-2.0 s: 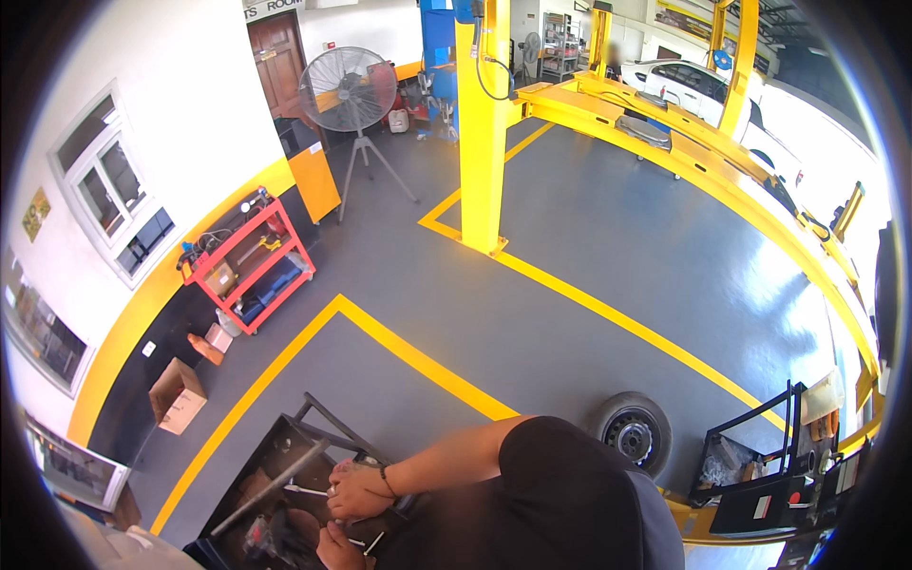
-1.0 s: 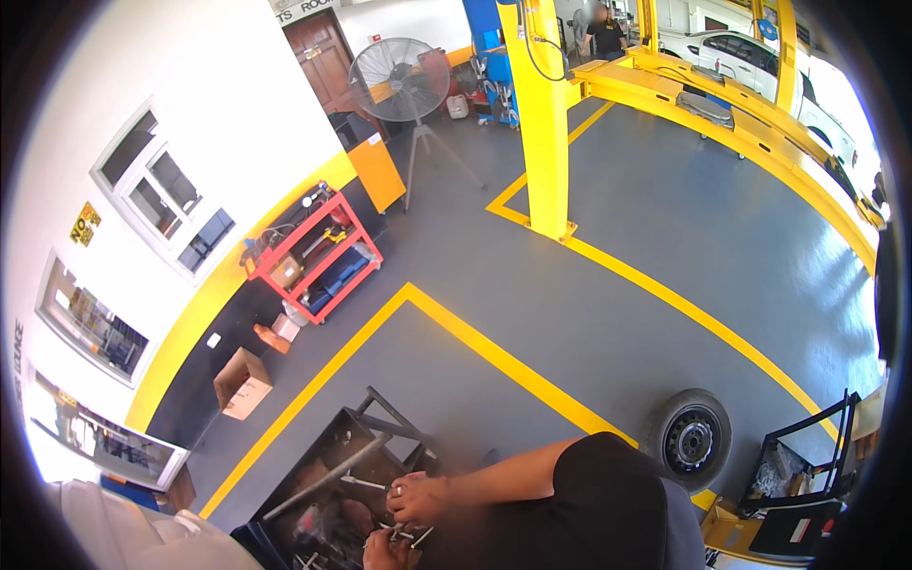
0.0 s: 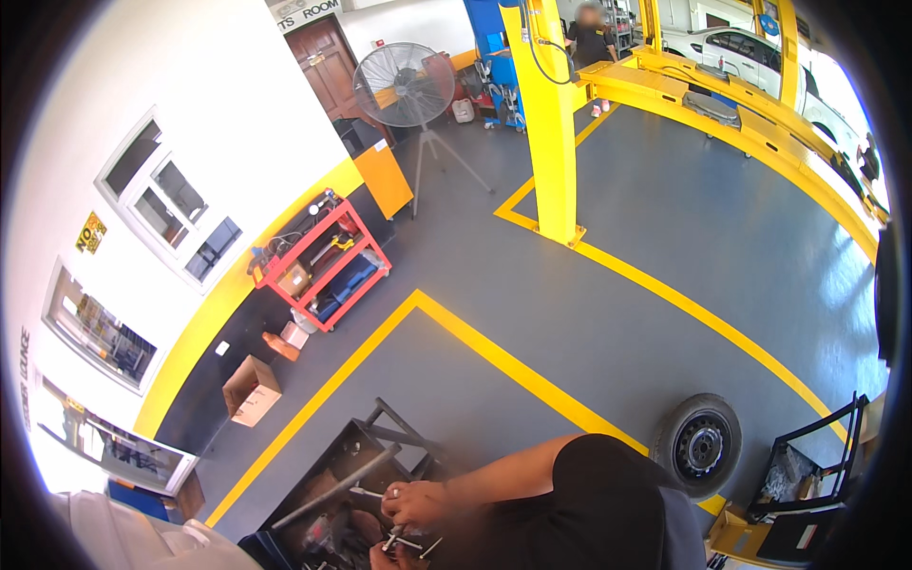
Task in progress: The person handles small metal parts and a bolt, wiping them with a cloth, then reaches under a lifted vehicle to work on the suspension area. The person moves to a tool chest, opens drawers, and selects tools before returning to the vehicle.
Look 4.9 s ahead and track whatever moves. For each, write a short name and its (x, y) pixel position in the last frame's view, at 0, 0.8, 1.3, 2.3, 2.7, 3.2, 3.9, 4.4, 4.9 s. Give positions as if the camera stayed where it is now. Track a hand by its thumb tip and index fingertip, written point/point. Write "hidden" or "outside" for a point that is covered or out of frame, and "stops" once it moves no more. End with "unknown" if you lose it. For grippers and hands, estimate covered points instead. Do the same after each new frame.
silver caliper slide pin: (406, 543) (403, 542) (384, 535) (351, 559) outside (351, 568) (429, 537) (423, 532) (434, 514)
left hand: (405, 543)/(396, 540) (383, 543)/(399, 553) (384, 551)/(371, 542) outside outside outside (425, 555)/(420, 556) (418, 546)/(413, 545) (415, 546)/(409, 548)
right hand: (412, 533)/(407, 524) (417, 532)/(408, 522) (403, 529)/(397, 522) (382, 542)/(345, 538) (354, 562)/(328, 550) outside (436, 537)/(436, 529) (431, 526)/(440, 526) (440, 512)/(438, 506)

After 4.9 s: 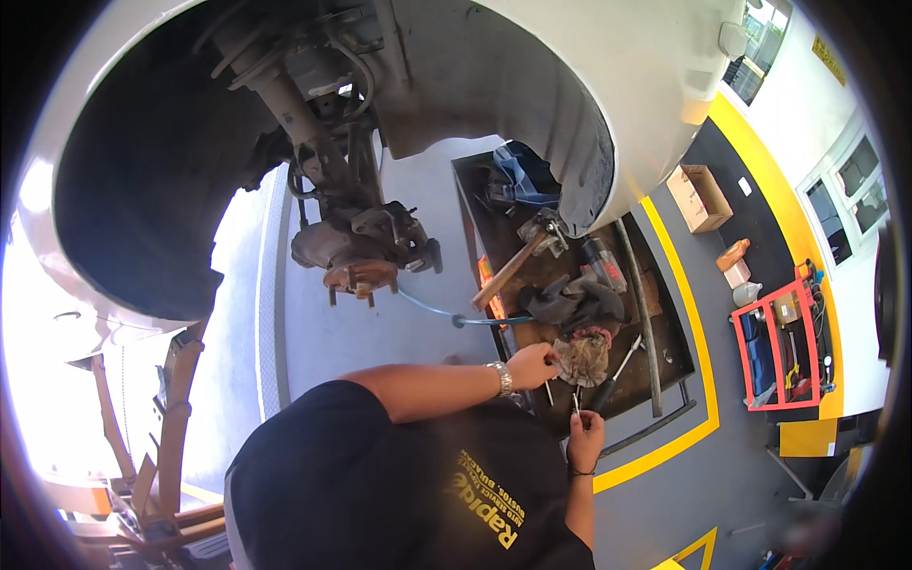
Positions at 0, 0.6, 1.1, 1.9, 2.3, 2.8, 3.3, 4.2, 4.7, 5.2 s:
silver caliper slide pin: (576, 405) (563, 402) (564, 405) (594, 383) (586, 367) (580, 384) (579, 382) (549, 388) stops
left hand: (557, 372)/(554, 358) (548, 388)/(551, 380) (559, 396)/(565, 393) (569, 389)/(577, 373) (573, 372)/(574, 370) (569, 382)/(566, 377) (573, 393)/(571, 393) (535, 369)/(536, 366) (529, 420)/(524, 410) (627, 503)/(625, 491)
right hand: (576, 413)/(580, 412) (561, 410)/(569, 403) (555, 415)/(563, 403) (590, 382)/(602, 384) (583, 381)/(588, 376) (564, 393)/(558, 388) (563, 403)/(563, 404) (579, 471)/(578, 473) (524, 506)/(519, 512) (576, 534)/(569, 527)

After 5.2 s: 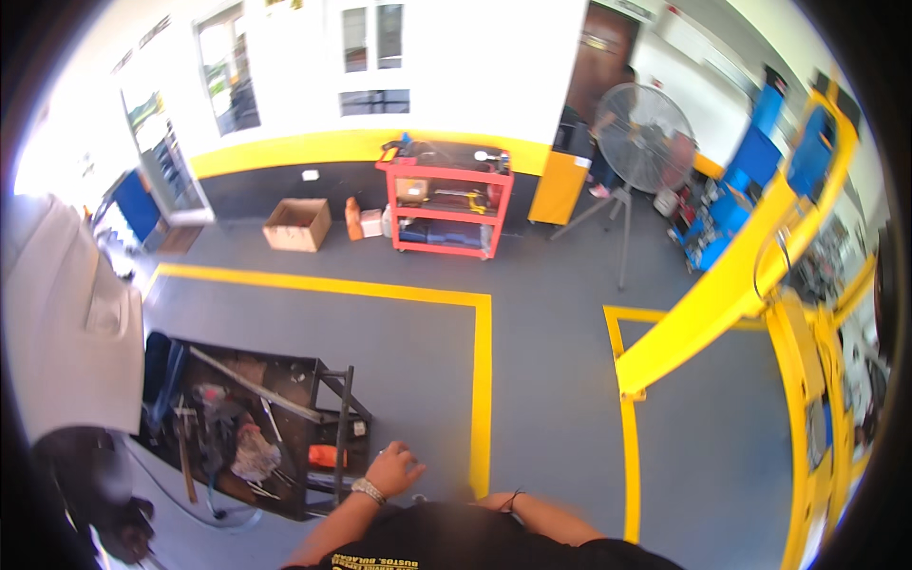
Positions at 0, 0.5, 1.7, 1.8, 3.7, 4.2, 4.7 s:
left hand: (421, 468)/(411, 463) (425, 403)/(417, 402) (360, 284)/(359, 297) (360, 282)/(359, 296) (243, 309)/(242, 323) (215, 318)/(221, 330) (168, 309)/(171, 320)
right hand: (465, 509)/(465, 508) (485, 423)/(491, 426) (439, 262)/(450, 274) (437, 261)/(447, 273) (272, 246)/(277, 250) (218, 242)/(225, 243) (182, 250)/(189, 251)

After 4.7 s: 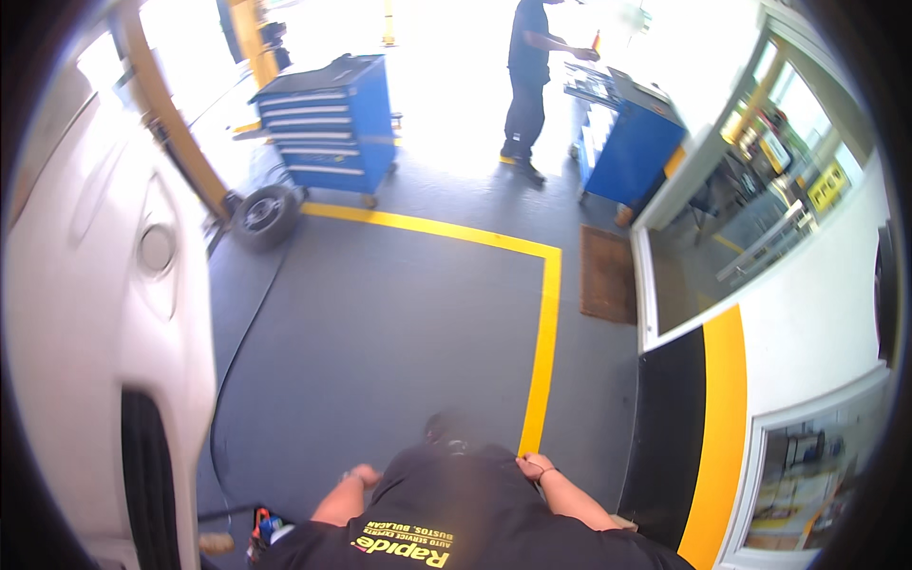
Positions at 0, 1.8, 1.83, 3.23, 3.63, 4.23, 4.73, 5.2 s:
left hand: (383, 472)/(373, 471) (561, 95)/(553, 95) (561, 97)/(553, 98) (599, 100)/(605, 101) (605, 101)/(609, 101) (606, 104)/(610, 103) (606, 96)/(609, 96) (611, 104)/(614, 104)
right hand: (517, 459)/(524, 462) (624, 105)/(627, 102) stops

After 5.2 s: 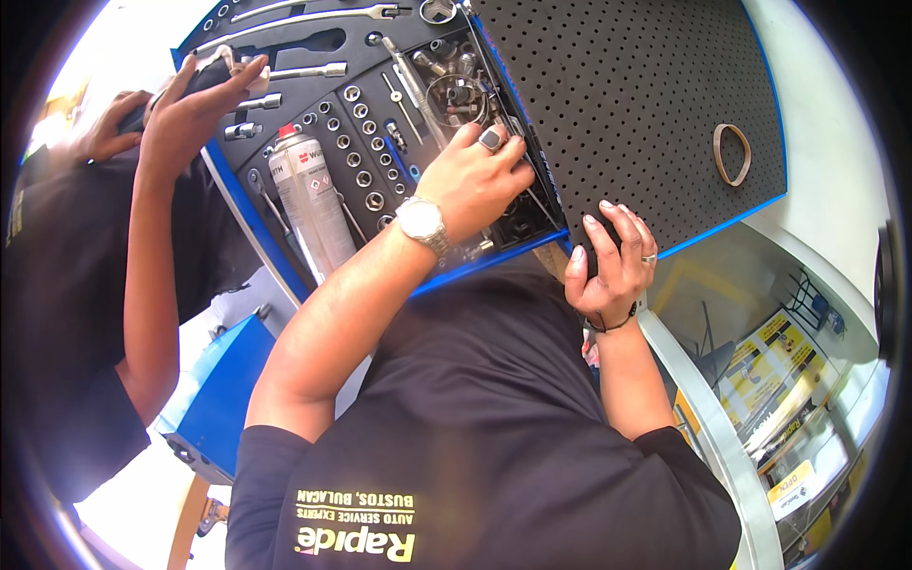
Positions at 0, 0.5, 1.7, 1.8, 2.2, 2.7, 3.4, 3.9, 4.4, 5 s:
blue socket drawer with spray can: (376, 140) (376, 140) (364, 133) (367, 129) (369, 121) (352, 139) (403, 102) (406, 90) (388, 115) (415, 59)
thin metal hex key: (536, 199) (468, 229) hidden hidden hidden hidden hidden hidden hidden hidden
left hand: (503, 185)/(516, 176) (428, 220)/(438, 208) (307, 279)/(291, 265) (288, 291)/(273, 279) (296, 285)/(309, 278) (317, 269)/(332, 267) (386, 221)/(414, 238) (418, 255)/(423, 246) (364, 278)/(360, 276) (358, 195)/(352, 179)
right hand: (585, 249)/(588, 217) (586, 246)/(590, 215) (584, 251)/(593, 218) (585, 250)/(594, 216) (584, 249)/(594, 215) (503, 284)/(512, 250) (498, 285)/(506, 252) (509, 290)/(515, 257) (579, 292)/(600, 264) (473, 388)/(468, 381)

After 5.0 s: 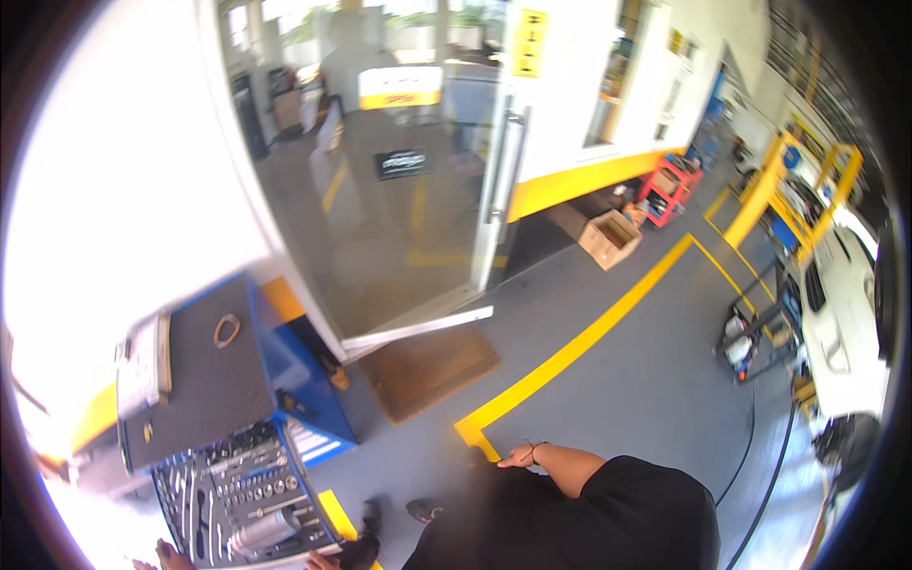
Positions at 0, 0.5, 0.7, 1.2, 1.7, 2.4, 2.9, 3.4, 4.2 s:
blue socket drawer with spray can: (239, 506) (222, 462) stops
left hand: (316, 551)/(313, 553) (490, 498)/(477, 491) (548, 466)/(541, 461) (634, 418)/(630, 415) (746, 433)/(743, 430) outside unknown
right hand: (496, 466)/(507, 466) (575, 484)/(572, 479) (656, 488)/(653, 490) (651, 544)/(640, 551) outside outside (714, 556)/(705, 549) outside outside

